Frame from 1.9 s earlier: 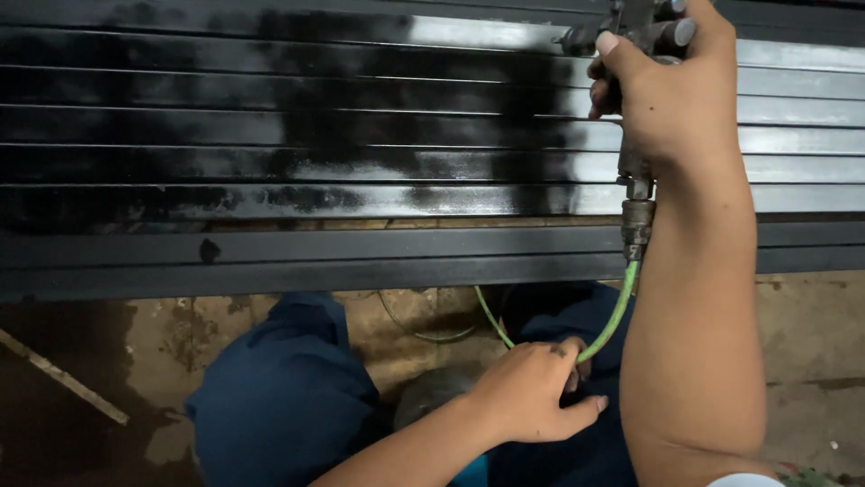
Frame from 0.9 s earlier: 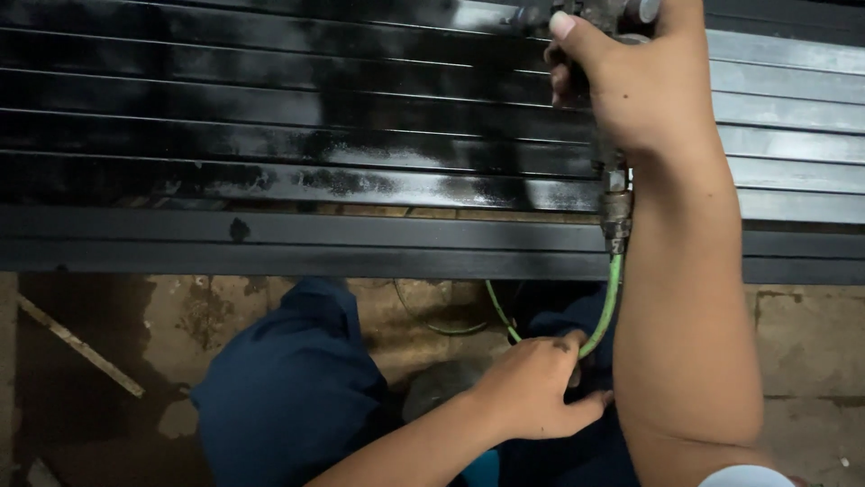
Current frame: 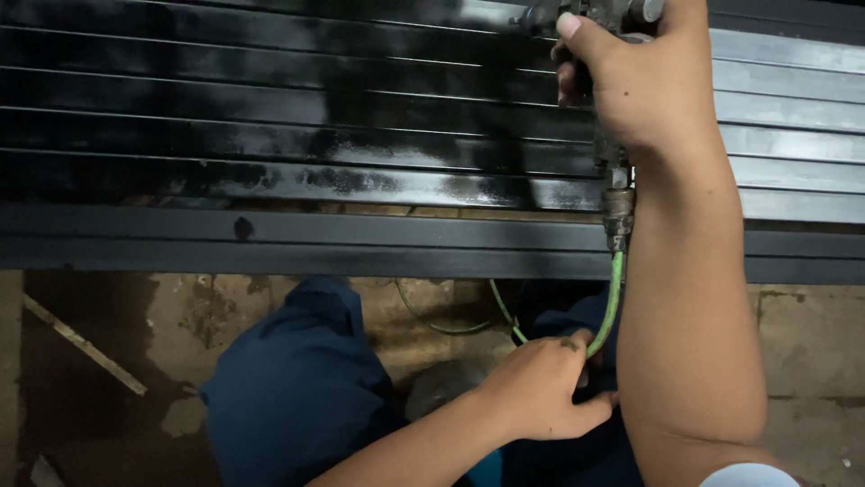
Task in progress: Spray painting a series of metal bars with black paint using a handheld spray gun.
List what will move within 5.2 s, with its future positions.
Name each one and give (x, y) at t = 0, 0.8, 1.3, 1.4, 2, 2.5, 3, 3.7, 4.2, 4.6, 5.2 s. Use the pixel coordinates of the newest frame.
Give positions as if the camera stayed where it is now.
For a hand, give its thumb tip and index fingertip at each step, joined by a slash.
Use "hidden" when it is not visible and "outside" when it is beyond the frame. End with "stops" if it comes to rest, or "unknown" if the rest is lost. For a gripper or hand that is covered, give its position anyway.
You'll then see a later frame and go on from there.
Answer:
metal spray gun with black paint cup: (603, 16) (682, 28) (712, 27) (707, 28) (641, 68) (610, 154) (595, 151) (615, 154) (582, 153) (583, 150) (613, 148)
green air hose: (595, 346) (621, 351) (625, 346) (623, 344) (618, 340) (593, 336) (592, 337) (596, 338) (578, 333) (581, 334) (597, 337)
left hand: (622, 403)/(585, 376) (646, 407)/(603, 388) (649, 404)/(610, 383) (648, 403)/(607, 382) (645, 399)/(600, 380) (617, 394)/(591, 354) (610, 396)/(586, 349) (617, 398)/(593, 345) (602, 393)/(570, 373) (601, 395)/(572, 367) (621, 397)/(591, 363)
right hand: (572, 18)/outside (649, 31)/outside (676, 25)/(702, 15) (670, 25)/(689, 19) (628, 22)/(644, 11) (562, 22)/(572, 35) (541, 13)/(557, 12) (576, 14)/(586, 26) (537, 19)/(547, 29) (537, 20)/(549, 34) (575, 12)/(591, 22)

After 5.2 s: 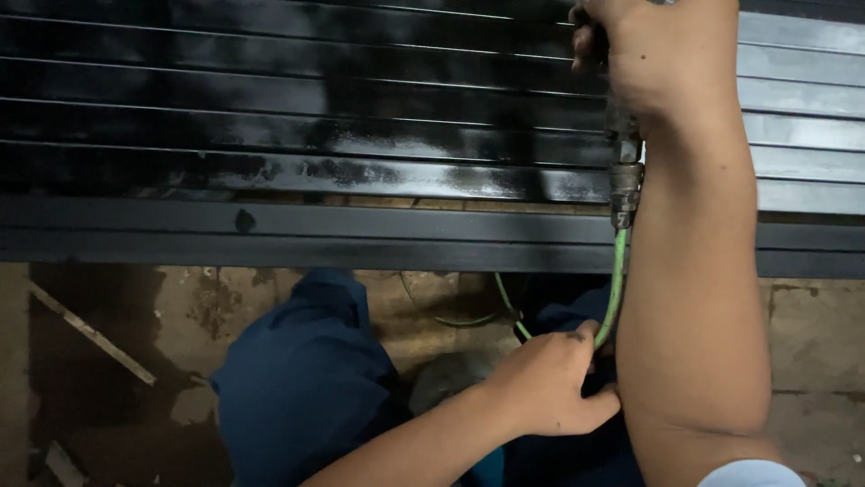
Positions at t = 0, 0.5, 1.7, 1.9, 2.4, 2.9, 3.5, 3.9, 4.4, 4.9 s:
metal spray gun with black paint cup: (623, 138) (657, 134) (673, 131) (658, 129) (623, 136) (599, 136) (566, 15) (558, 19) (838, 77) outside
green air hose: (604, 333) (618, 336) (625, 335) (618, 333) (604, 334) (602, 337) (603, 343) (606, 348) (616, 395) (595, 467)
left hand: (628, 394)/(597, 359) (640, 396)/(610, 363) (641, 396)/(618, 348) (639, 393)/(615, 344) (621, 393)/(600, 343) (616, 394)/(592, 359) (612, 394)/(586, 384) (615, 399)/(588, 385) (627, 410)/(602, 409) (588, 477)/(573, 457)
right hand: outside/(602, 4) (638, 13)/(666, 7) (657, 11)/outside (639, 8)/outside (587, 4)/(597, 11) (543, 6)/(553, 10) (506, 12)/(525, 11) (504, 23)/outside (790, 92)/outside outside

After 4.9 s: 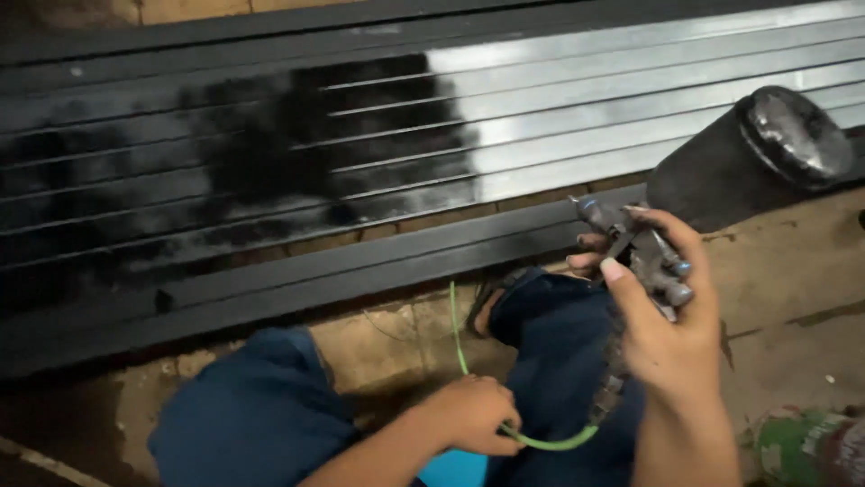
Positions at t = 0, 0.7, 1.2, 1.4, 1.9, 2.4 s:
metal spray gun with black paint cup: (651, 241) (718, 255) (717, 254) (668, 264) (671, 253) (614, 247)
green air hose: (527, 441) (505, 432) (492, 421) (485, 427) (502, 438) (530, 430)
left hand: (518, 450)/(511, 439) (492, 447)/(493, 429) (465, 411)/(464, 396) (460, 409)/(457, 400) (481, 432)/(483, 415) (529, 425)/(519, 376)
right hand: (613, 262)/(634, 218) (676, 280)/(688, 243) (675, 271)/(699, 239) (631, 278)/(646, 244) (641, 264)/(655, 229) (580, 277)/(608, 237)

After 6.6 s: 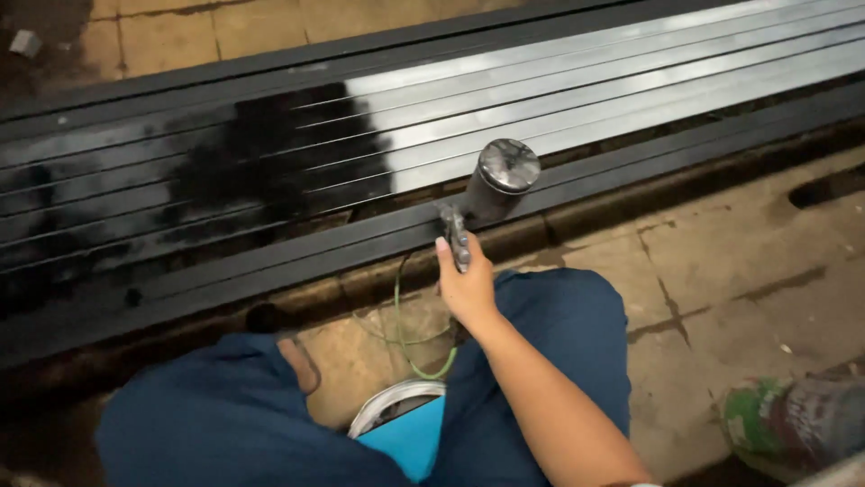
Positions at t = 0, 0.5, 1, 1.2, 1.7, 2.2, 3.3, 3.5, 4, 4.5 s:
metal spray gun with black paint cup: (462, 223) (459, 227) (471, 216) (478, 212) (552, 199) (524, 195) (484, 208) (473, 212) (455, 217) (486, 203)
green air hose: (416, 371) (411, 368) (413, 357) (439, 368) (439, 405) (437, 408) (443, 405) stops
right hand: (446, 243)/(455, 242) (440, 246)/(443, 248) (450, 247)/(445, 238) (454, 238)/(450, 221) (516, 218)/(506, 225) (500, 209)/(492, 224) (462, 229)/(474, 244) (456, 234)/(458, 251) (442, 241)/(439, 258) (470, 224)/(465, 240)

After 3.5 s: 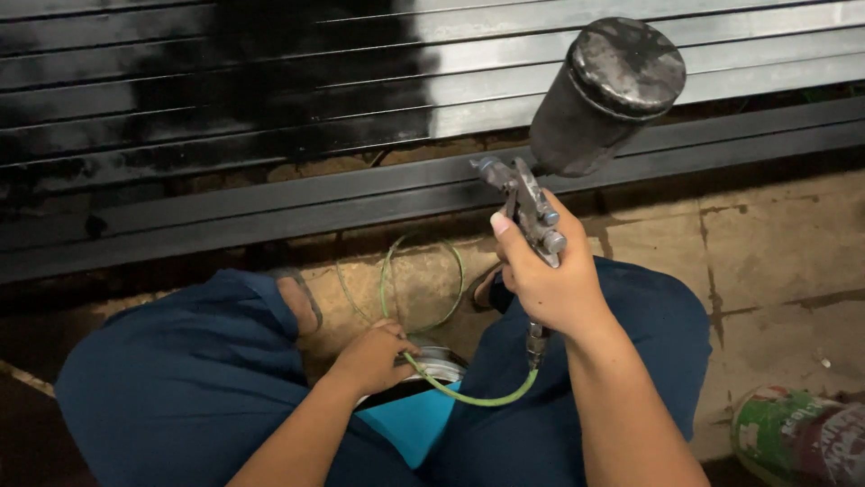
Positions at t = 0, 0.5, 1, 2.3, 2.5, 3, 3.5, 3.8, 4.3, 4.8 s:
metal spray gun with black paint cup: (532, 189) (505, 193) (552, 178) (571, 171) (550, 174) (516, 177) (566, 167) (606, 161) (650, 154) (656, 154)
green air hose: (443, 391) (443, 390) (447, 387) (454, 389) (452, 391) (451, 390) (454, 388) (456, 386) (465, 385) (468, 387)
left hand: (413, 370)/(414, 357) (412, 369)/(414, 354) (413, 369)/(416, 356) (417, 371)/(419, 357) (417, 371)/(419, 357) (415, 371)/(418, 357) (417, 372)/(419, 358) (420, 374)/(422, 360) (436, 381)/(434, 364) (437, 384)/(436, 366)
right hand: (502, 216)/(502, 242) (481, 224)/(475, 247) (523, 204)/(512, 226) (534, 198)/(533, 227) (516, 202)/(515, 232) (487, 207)/(492, 248) (530, 193)/(530, 218) (563, 182)/(574, 196) (605, 178)/(630, 187) (612, 180)/(643, 184)

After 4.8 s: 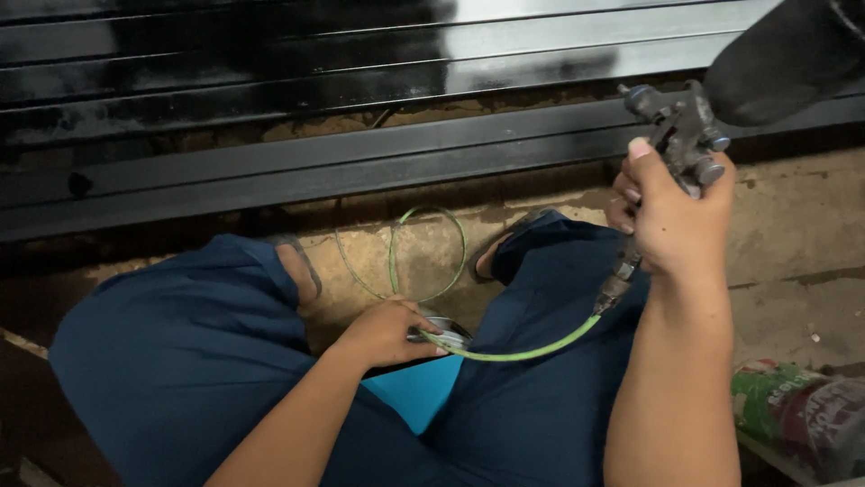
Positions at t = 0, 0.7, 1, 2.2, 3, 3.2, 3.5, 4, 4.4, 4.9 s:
metal spray gun with black paint cup: (693, 116) (686, 119) (658, 122) (561, 133) (537, 126) (554, 125) (608, 115) (685, 102) (660, 99) (677, 99)
green air hose: (473, 356) (472, 357) (472, 361) (462, 369) (456, 369) (458, 369) (464, 365) (467, 353) stops
left hand: (442, 353)/(441, 335) (443, 356)/(441, 336) (441, 359)/(442, 337) (436, 361)/(428, 339) (433, 361)/(424, 339) (433, 360)/(424, 341) (436, 359)/(427, 338) (442, 354)/(439, 333) stops
right hand: (641, 144)/(675, 150) (638, 146)/(663, 144) (610, 150)/(631, 175) (527, 164)/(520, 196) (510, 163)/(507, 187) (522, 158)/(527, 188) (561, 143)/(569, 174) (630, 131)/(661, 129) (610, 130)/(639, 142) (624, 126)/(648, 138)

